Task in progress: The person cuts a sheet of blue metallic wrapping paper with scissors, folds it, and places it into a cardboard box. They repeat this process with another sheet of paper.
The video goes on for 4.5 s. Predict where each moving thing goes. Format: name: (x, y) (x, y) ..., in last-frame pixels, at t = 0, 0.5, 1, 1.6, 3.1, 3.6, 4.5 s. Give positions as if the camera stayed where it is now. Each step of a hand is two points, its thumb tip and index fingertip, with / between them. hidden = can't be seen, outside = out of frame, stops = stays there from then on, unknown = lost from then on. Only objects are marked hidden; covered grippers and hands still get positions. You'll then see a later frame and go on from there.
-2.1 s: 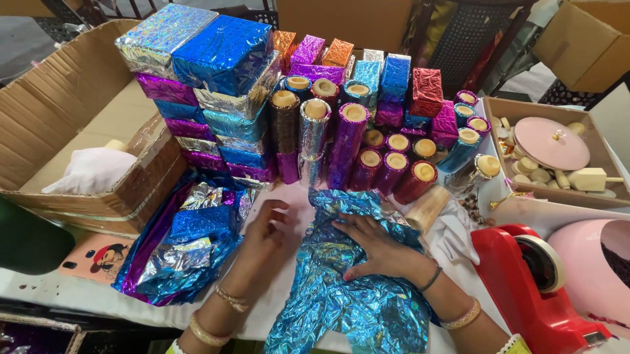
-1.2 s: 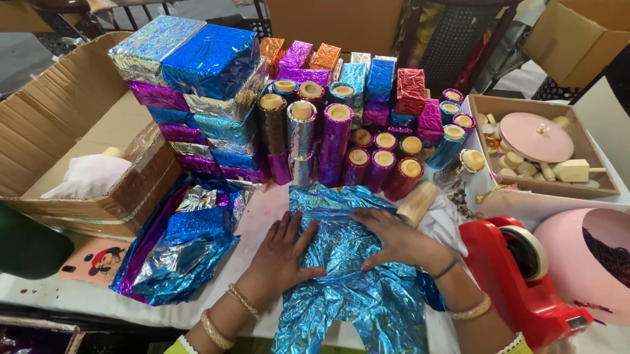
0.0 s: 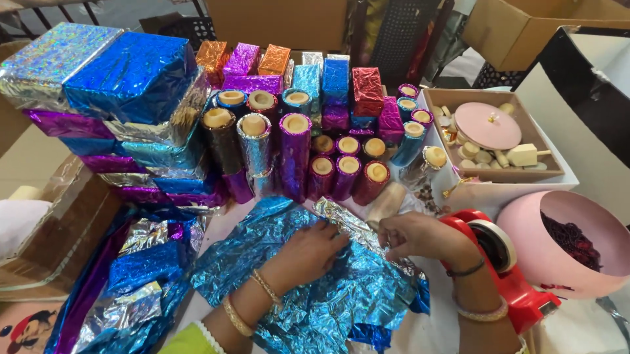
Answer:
light blue foil sheet: (305, 280) (303, 276) (300, 275) (300, 278) (282, 274) (293, 273) (258, 257)
dark blue foil sheet with silver back: (389, 313) (380, 313) (380, 313) (380, 313) (385, 253) (405, 288) (375, 251)
bare wooden cylinder: (387, 203) (387, 203) (404, 188) (403, 175) (399, 160) stops
left hand: (334, 251)/(340, 238) (331, 240)/(335, 222) (338, 255)/(345, 235) (337, 254)/(345, 235) (323, 245)/(319, 235) (338, 228)/(323, 204) (328, 222)/(337, 217)
right hand: (387, 265)/(382, 241) (384, 225)/(399, 211) (414, 186)/(404, 173) (414, 174)/(409, 169) (394, 205)/(393, 201) (387, 205)/(383, 202) (415, 178)/(416, 173)

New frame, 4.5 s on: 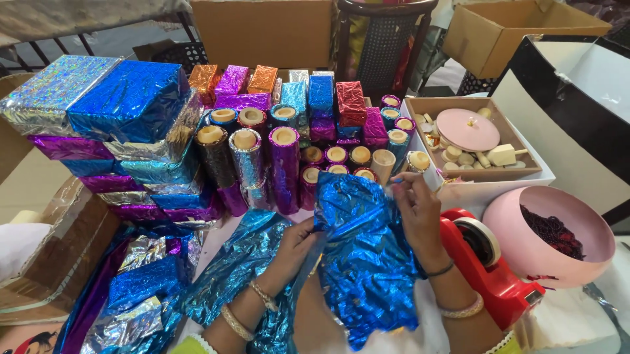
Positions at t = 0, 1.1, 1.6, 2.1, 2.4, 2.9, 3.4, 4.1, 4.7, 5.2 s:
light blue foil sheet: (254, 270) (274, 274) (259, 266) (263, 268) (265, 268) (263, 270) (266, 274) (268, 271) (266, 272) (261, 269)
dark blue foil sheet with silver back: (366, 256) (384, 247) (370, 289) (370, 287) (374, 290) (377, 289) (369, 283) (372, 288) (385, 269) (386, 275)
left hand: (320, 232)/(329, 226) (330, 241)/(332, 236) (350, 244)/(338, 208) (340, 243)/(329, 236) (344, 243)/(330, 239) (347, 250)/(331, 247) (333, 232)/(334, 226) (342, 244)/(337, 240) (336, 238)/(330, 229) (333, 239)/(330, 230)
right hand: (399, 184)/(399, 179) (442, 169)/(448, 167) (373, 209)/(379, 199) (363, 216)/(362, 209) (364, 206)/(379, 212) (367, 202)/(386, 205) (352, 238)/(353, 206) (358, 222)/(356, 214) (399, 183)/(399, 178) (388, 191)/(390, 193)

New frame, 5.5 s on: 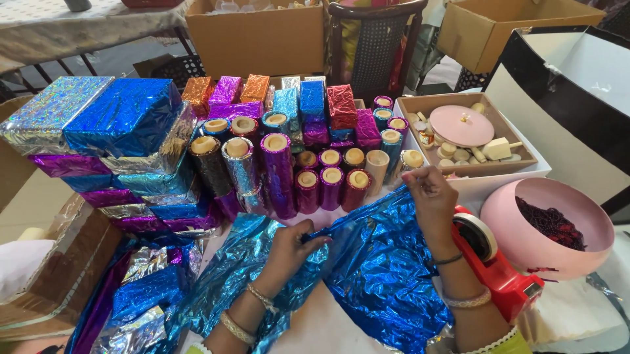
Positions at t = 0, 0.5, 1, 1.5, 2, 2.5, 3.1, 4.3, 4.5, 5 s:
light blue foil sheet: (256, 273) (254, 272) (274, 282) (278, 285) (263, 281) (255, 274) (256, 276) (272, 290) (291, 288) (290, 292)
dark blue foil sheet with silver back: (384, 270) (384, 271) (389, 265) (389, 275) (375, 283) (374, 284) (360, 255) (360, 264) (357, 240) (324, 252)
left hand: (328, 244)/(311, 241) (329, 247)/(311, 248) (325, 236)/(318, 225) (331, 243)/(325, 238) (325, 237)/(322, 238) (325, 242)/(319, 241) (288, 220)/(302, 213) (352, 294)/(335, 291) (344, 338)/(330, 322) (379, 337)/(365, 289)
right hand: (402, 177)/(404, 178) (408, 172)/(413, 172) (398, 177)/(402, 172) (391, 181)/(389, 174) (342, 233)/(347, 225) (349, 230)/(352, 223) (369, 275)/(370, 261) (381, 253)/(384, 218) (380, 248)/(384, 238) (362, 242)/(366, 244)

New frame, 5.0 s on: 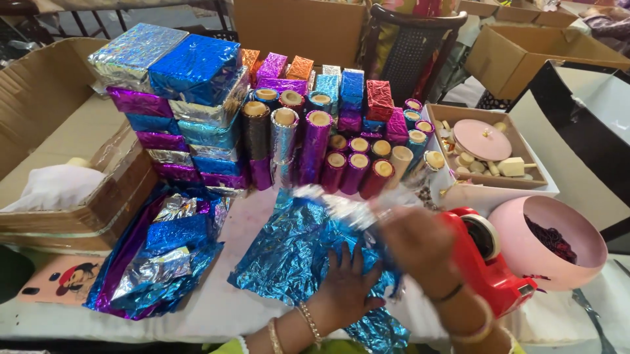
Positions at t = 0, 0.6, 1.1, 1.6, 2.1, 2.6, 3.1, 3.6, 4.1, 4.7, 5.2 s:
light blue foil sheet: (305, 258) (252, 271) (354, 341) stops
dark blue foil sheet with silver back: (354, 216) (319, 254) (323, 253) (326, 262) (325, 263) (326, 264) (327, 264) (326, 262) (324, 264) stops
left hand: (383, 308)/(376, 266) (367, 301)/(371, 287) (356, 333)/(360, 327) (276, 265)/(280, 241) (270, 252)/(280, 235) (244, 240)/(256, 222) (295, 249)/(296, 220) (302, 246)/(301, 220) (299, 242)/(294, 207) (292, 230)/(276, 192) (258, 221)/(260, 202)
right hand: (390, 212)/(395, 214) (309, 283)/(295, 273) (317, 295)/(295, 267) (323, 309)/(318, 285) (330, 321)/(318, 284) stops

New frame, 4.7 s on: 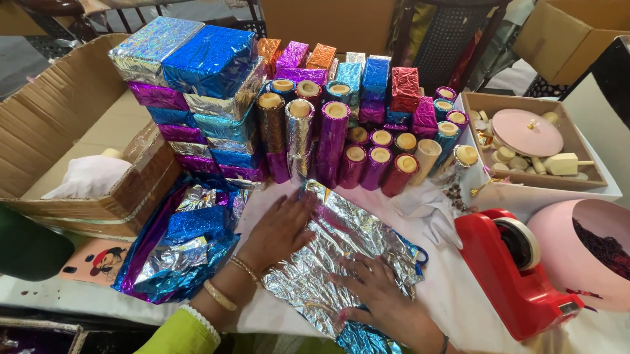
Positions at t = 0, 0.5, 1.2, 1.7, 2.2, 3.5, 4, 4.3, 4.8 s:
light blue foil sheet: (364, 339) (364, 339) (364, 339) (364, 339) (364, 339) (364, 339) (364, 339) (364, 339) (362, 324)
blue-handled scissors: (420, 257) (420, 257) (420, 257) (417, 258) (413, 260) hidden (456, 298) (453, 292) (447, 282)
left hand: (307, 223)/(293, 183) (273, 212)/(276, 193) (319, 257)/(329, 239) (346, 284)/(362, 243) (346, 284)/(362, 243) (360, 273)/(388, 236) (345, 279)/(384, 249) (351, 279)/(384, 250) (368, 247)/(386, 217)
right hand: (341, 316)/(331, 274) (342, 316)/(332, 277) (344, 314)/(334, 277) (436, 259)/(430, 241) (414, 256)/(416, 248) (434, 281)/(428, 245) (448, 298)/(451, 267) (447, 293)/(449, 257) (444, 289)/(425, 269)

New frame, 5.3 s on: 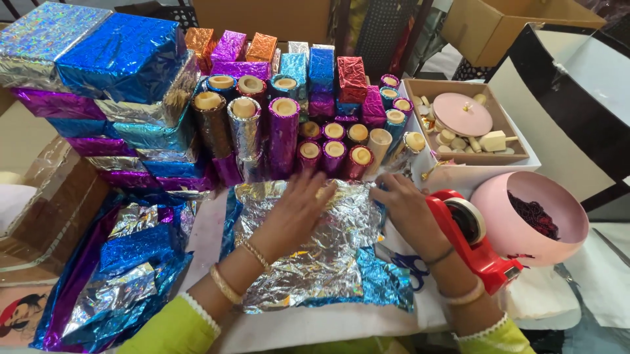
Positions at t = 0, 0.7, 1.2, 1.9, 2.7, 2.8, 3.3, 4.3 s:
light blue foil sheet: (382, 278) (370, 268) stops
blue-handled scissors: (406, 264) (404, 261) (418, 283) (386, 290) (362, 294) (361, 293) (356, 294) (355, 279)
left hand: (323, 221)/(324, 187) (339, 251)/(339, 215) (340, 266)/(339, 222) (342, 264)/(338, 216) (331, 251)/(331, 227) (331, 250)/(330, 226) (329, 238)/(331, 225) (329, 239)/(331, 222)
right hand: (385, 201)/(374, 196) (413, 270)/(412, 256) (420, 305)/(422, 270) (395, 312)/(394, 271) (364, 292)/(357, 296) (360, 292)/(357, 299) (346, 293)/(350, 294) (347, 282)/(351, 285)

